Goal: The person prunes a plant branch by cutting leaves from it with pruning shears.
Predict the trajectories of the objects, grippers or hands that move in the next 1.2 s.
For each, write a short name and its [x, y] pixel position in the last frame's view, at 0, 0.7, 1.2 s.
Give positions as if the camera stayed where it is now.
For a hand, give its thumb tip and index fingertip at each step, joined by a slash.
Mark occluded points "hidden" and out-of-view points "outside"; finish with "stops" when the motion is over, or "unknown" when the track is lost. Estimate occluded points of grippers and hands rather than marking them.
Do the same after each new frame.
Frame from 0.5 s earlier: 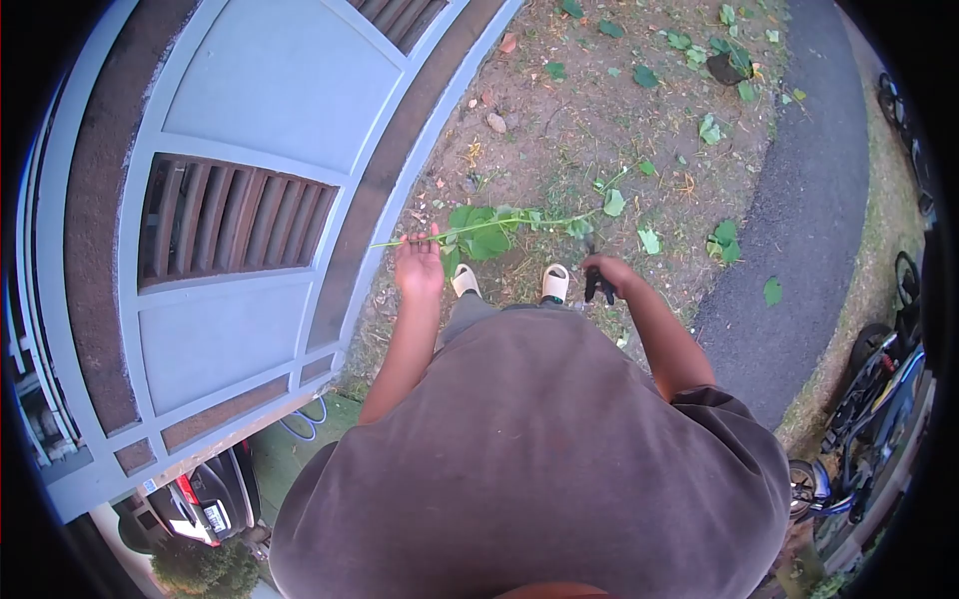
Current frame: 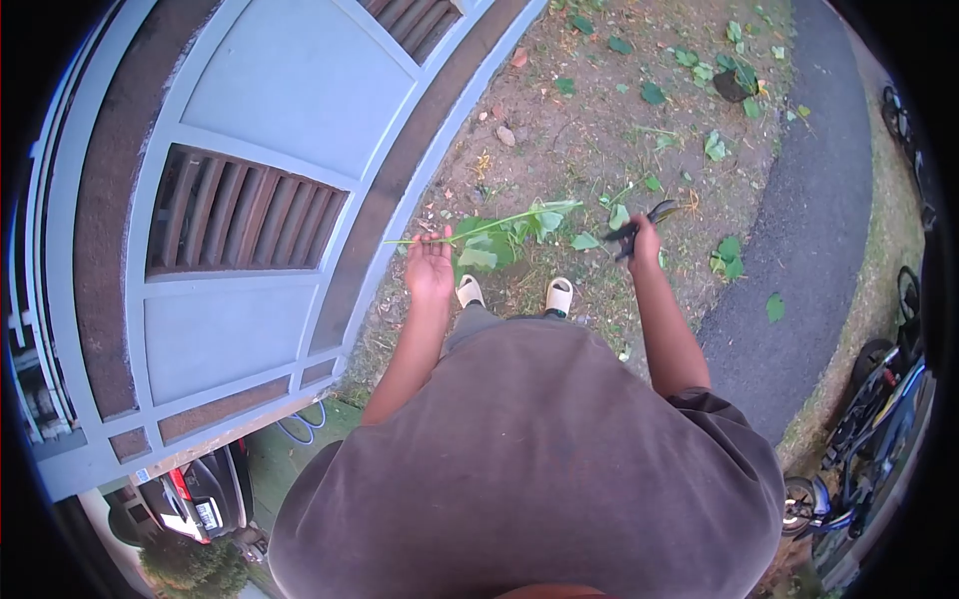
black pruning shears: [635, 228] [597, 249] [575, 238]
left hand: [416, 238]/[421, 238] [430, 228]/[434, 223] [464, 229]/[468, 227]
right hand: [631, 217]/[629, 222] [586, 241]/[585, 251] [562, 229]/[563, 237]

